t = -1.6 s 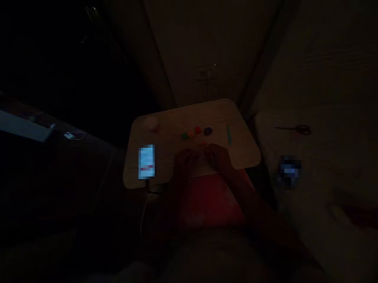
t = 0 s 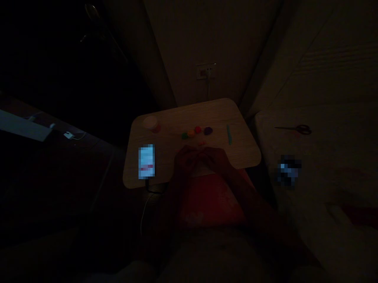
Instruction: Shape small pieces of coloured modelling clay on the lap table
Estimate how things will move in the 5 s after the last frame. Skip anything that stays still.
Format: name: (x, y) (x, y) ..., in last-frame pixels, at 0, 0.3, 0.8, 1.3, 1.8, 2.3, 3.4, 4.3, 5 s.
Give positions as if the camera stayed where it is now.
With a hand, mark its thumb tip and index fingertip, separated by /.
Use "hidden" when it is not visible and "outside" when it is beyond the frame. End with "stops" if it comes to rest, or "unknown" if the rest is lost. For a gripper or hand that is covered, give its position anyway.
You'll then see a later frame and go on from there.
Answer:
left hand: (201, 156)/(202, 153) (198, 153)/(199, 154) (196, 152)/(198, 152) (193, 151)/(197, 150) (193, 150)/(196, 151) (196, 153)/(197, 153) (197, 155)/(196, 157) (197, 153)/(196, 153) (195, 152)/(196, 152)
right hand: (200, 155)/(196, 157) (200, 155)/(196, 156) (202, 154)/(199, 156) (203, 153)/(199, 155) (206, 150)/(202, 154) stops

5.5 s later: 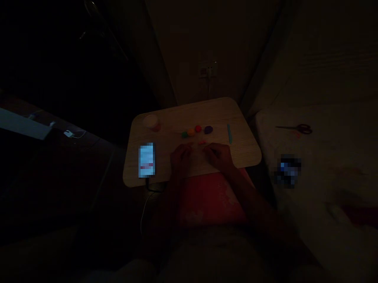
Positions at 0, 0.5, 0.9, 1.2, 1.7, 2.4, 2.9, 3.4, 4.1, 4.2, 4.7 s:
left hand: (190, 148)/(193, 144) (194, 152)/(193, 154) (189, 148)/(192, 144) (190, 148)/(192, 144) (187, 148)/(191, 150) (190, 149)/(194, 150) (196, 152)/(195, 155) (194, 150)/(195, 145) (192, 148)/(194, 143) (193, 149)/(195, 144) (195, 152)/(194, 152)
right hand: (206, 149)/(203, 153) (206, 149)/(202, 152) (206, 149)/(203, 153) (206, 149)/(203, 153) (206, 149)/(203, 152) (206, 149)/(203, 152) (206, 149)/(203, 152) (205, 146)/(201, 137) (204, 145)/(201, 144) stops

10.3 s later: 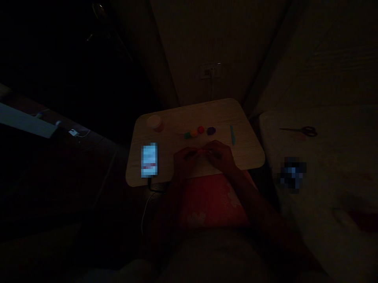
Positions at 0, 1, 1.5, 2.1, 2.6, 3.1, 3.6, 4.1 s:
left hand: (201, 153)/(199, 151) (187, 153)/(189, 146) (196, 151)/(191, 147) (198, 151)/(194, 146) (201, 154)/(203, 155) (202, 155)/(204, 157) (199, 153)/(201, 157) (194, 149)/(196, 154)
right hand: (205, 152)/(201, 150) (203, 146)/(201, 143) (199, 154)/(197, 147) (199, 157)/(195, 154) (200, 157)/(196, 153) (201, 157)/(201, 158) (201, 156)/(200, 157) (202, 152)/(199, 151)

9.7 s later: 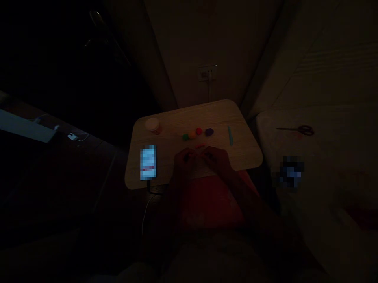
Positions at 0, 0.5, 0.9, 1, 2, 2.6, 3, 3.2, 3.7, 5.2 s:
small red clay piece: (197, 153) (197, 152) (196, 149) (196, 149) (192, 154) (183, 146) hidden hidden hidden hidden
left hand: (195, 153)/(196, 156) (195, 154)/(196, 157) (193, 152)/(194, 152) (193, 152)/(194, 151) (194, 154)/(191, 158) (182, 148)/(186, 144) (184, 152)/(184, 150) (185, 153)/(183, 148) (188, 158)/(188, 148) (200, 156)/(198, 159)
right hand: (200, 155)/(200, 156) (201, 154)/(204, 159) (203, 152)/(204, 154) (202, 152)/(202, 152) (202, 152)/(197, 149) (201, 154)/(198, 155) (201, 154)/(199, 154) (200, 155)/(200, 158) (205, 150)/(199, 149) (204, 152)/(201, 156)

